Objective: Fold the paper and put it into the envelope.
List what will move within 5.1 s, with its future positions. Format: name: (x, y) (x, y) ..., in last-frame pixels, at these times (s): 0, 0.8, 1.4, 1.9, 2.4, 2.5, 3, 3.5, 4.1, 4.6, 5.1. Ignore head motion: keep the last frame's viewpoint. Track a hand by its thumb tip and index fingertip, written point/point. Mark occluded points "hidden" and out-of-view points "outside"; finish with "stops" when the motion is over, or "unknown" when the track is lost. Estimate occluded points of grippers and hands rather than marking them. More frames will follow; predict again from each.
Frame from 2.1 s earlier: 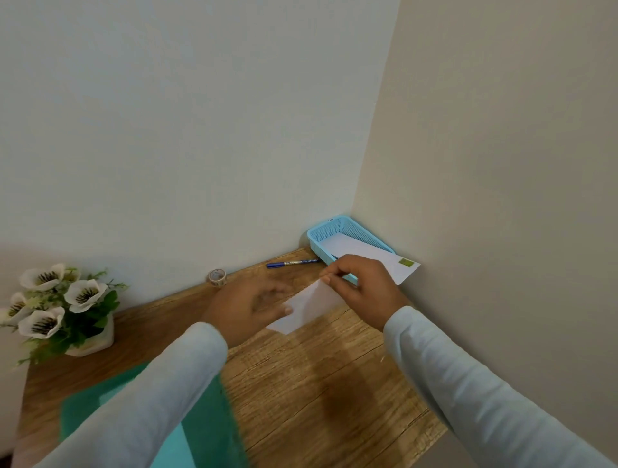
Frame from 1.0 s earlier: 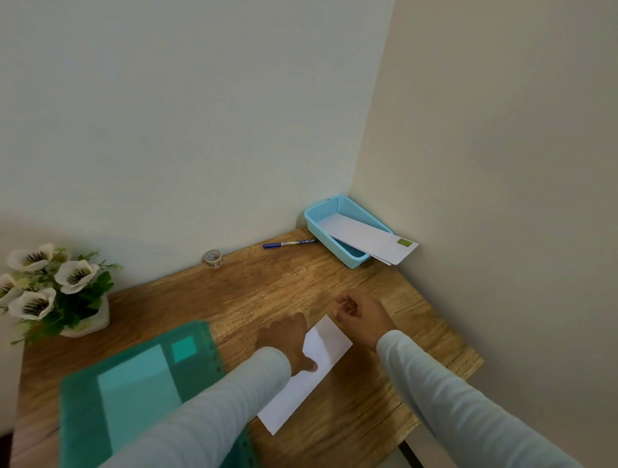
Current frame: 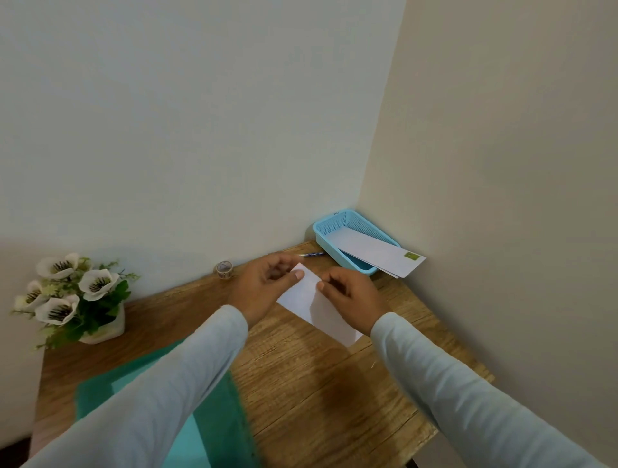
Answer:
folded white paper: (319, 307) (299, 303) (324, 341) (320, 342) (295, 385) stops
green plastic folder: (182, 432) (182, 432) (182, 432) (182, 432) (182, 432) (182, 432) outside outside outside outside outside
left hand: (302, 273)/(303, 264) (267, 261)/(268, 266) (285, 329)/(288, 317) (283, 339)/(283, 315) (192, 413)/(201, 408) (170, 451)/(180, 455) outside outside outside outside outside
right hand: (319, 282)/(320, 290) (349, 303)/(350, 311) (366, 323)/(368, 310) (353, 347)/(355, 329) (272, 431)/(272, 400) outside/(239, 435) outside outside outside outside outside

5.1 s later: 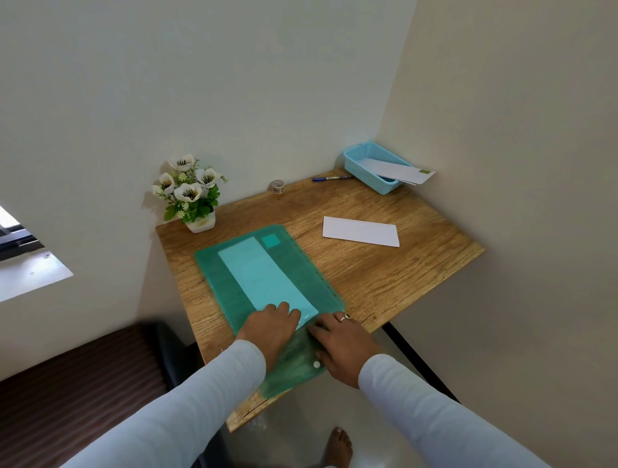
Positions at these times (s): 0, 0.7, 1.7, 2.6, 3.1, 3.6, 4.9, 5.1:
long white envelope: (266, 285) (266, 285) (266, 285) (275, 295) (308, 284) (317, 261) (318, 253) (316, 225)
green plastic folder: (270, 294) (270, 294) (270, 293) (266, 293) (265, 290) (264, 288) (257, 265) (257, 265)
left hand: (270, 341)/(289, 315) (281, 319)/(287, 307) (273, 331)/(282, 304) (274, 341)/(261, 284) (270, 339)/(261, 293) (289, 318)/(259, 319) (313, 263)/(314, 254) (312, 239)/(311, 228)
right hand: (318, 348)/(311, 326) (313, 339)/(302, 309) (305, 327)/(293, 310) (312, 320)/(307, 317) (316, 257)/(319, 250) (335, 263)/(336, 259) (344, 266)/(341, 255) (345, 238)/(356, 214)

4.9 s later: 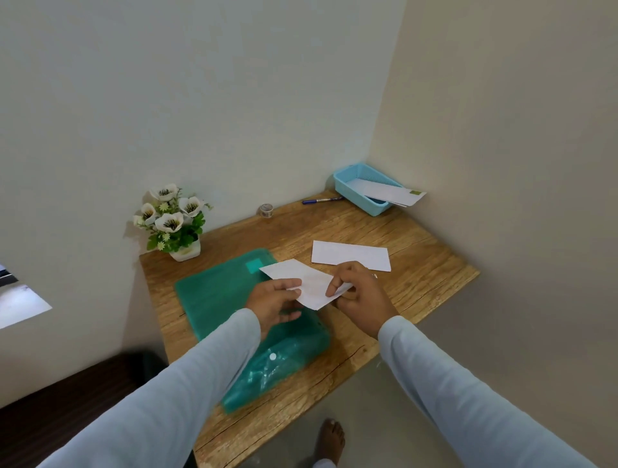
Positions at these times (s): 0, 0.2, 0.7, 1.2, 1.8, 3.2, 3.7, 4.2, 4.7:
folded white paper: (351, 255) (351, 255) (351, 255) (351, 255) (351, 255) (358, 209) (373, 210) (388, 206) (386, 201)
long white envelope: (304, 282) (302, 252) (305, 224) (294, 232) (284, 239) stops
left hand: (299, 292)/(300, 282) (298, 267)/(297, 255) (308, 235)/(302, 226) (307, 237)/(306, 240) (329, 242)/(324, 245) (325, 250)/(325, 251) (334, 246)/(330, 251) stops
right hand: (330, 296)/(326, 285) (331, 266)/(343, 241) (332, 238)/(334, 231) (332, 243)/(330, 238) (331, 242)/(325, 242) (339, 263)/(340, 236) (364, 243)/(363, 243) (378, 238)/(383, 237) (375, 233)/(377, 231)

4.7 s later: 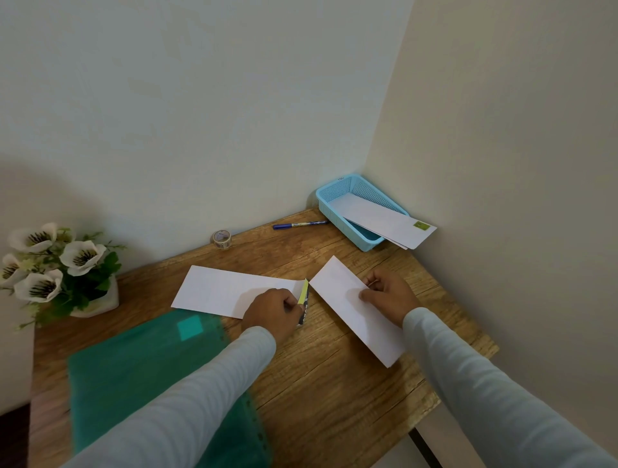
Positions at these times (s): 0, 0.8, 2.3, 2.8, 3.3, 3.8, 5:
folded white paper: (358, 310) (346, 329) (319, 317) (312, 307) hidden hidden hidden
long white envelope: (238, 294) (238, 294) (241, 295) (240, 291) (230, 297) (291, 250) (300, 239)
left hand: (301, 303)/(297, 305) (302, 307)/(298, 311) (306, 308)/(300, 310) (305, 305)/(301, 308) (296, 271)/(294, 273) (300, 211)/(301, 218) (282, 196)/(282, 202)
right hand: (359, 291)/(362, 287) (343, 309)/(337, 304) (313, 301)/(312, 283) (322, 303)/(320, 289) (308, 286)/(310, 263) (292, 241)/(298, 228) (320, 205)/(335, 190)

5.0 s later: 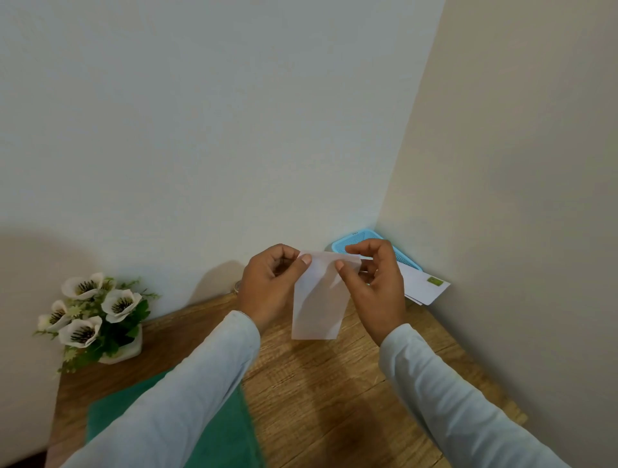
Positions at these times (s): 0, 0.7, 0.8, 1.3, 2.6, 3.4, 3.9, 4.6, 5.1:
long white envelope: (322, 294) (318, 309) (318, 311) (326, 319) (332, 379) (354, 375) (352, 371) (355, 371) (358, 373)
left hand: (306, 255)/(306, 259) (308, 263)/(312, 250) (311, 267)/(316, 261) (293, 269)/(297, 270) (264, 378)/(277, 358) (267, 427)/(272, 391) (270, 425)/(272, 393) (273, 409)/(278, 382) (276, 378)/(282, 358)
right hand: (340, 263)/(353, 250) (332, 270)/(331, 255) (331, 270)/(328, 261) (324, 292)/(326, 277) (331, 352)/(321, 342) (293, 393)/(273, 367) (294, 382)/(275, 355) (303, 381)/(285, 345) (303, 380)/(290, 344)

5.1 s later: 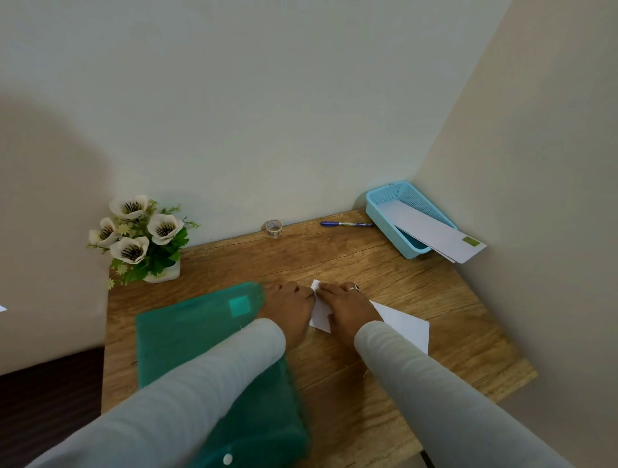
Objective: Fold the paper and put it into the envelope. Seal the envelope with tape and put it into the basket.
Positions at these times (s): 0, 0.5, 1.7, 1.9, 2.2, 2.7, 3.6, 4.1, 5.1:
long white envelope: (382, 318) (376, 321) (337, 299) (337, 298) (333, 300) (333, 300) (340, 310) stops
small clear tape roll: (273, 228) (273, 228) (273, 228) (273, 228) (273, 228) (284, 232) (339, 273) (338, 281) (341, 285)
left hand: (305, 313)/(311, 297) (294, 335)/(303, 312) (318, 327)/(315, 299) (313, 310)/(309, 300) (295, 252)/(290, 245) (291, 229)/(281, 236) (335, 286)/(340, 282) (348, 294)/(344, 294) (337, 297)/(346, 292)
right hand: (329, 318)/(318, 285) (330, 333)/(310, 296) (330, 323)/(345, 290) (337, 318)/(343, 288) (346, 324)/(344, 292) (349, 323)/(346, 291) (347, 282)/(347, 269) (348, 286)/(345, 278) (352, 283)/(350, 282)

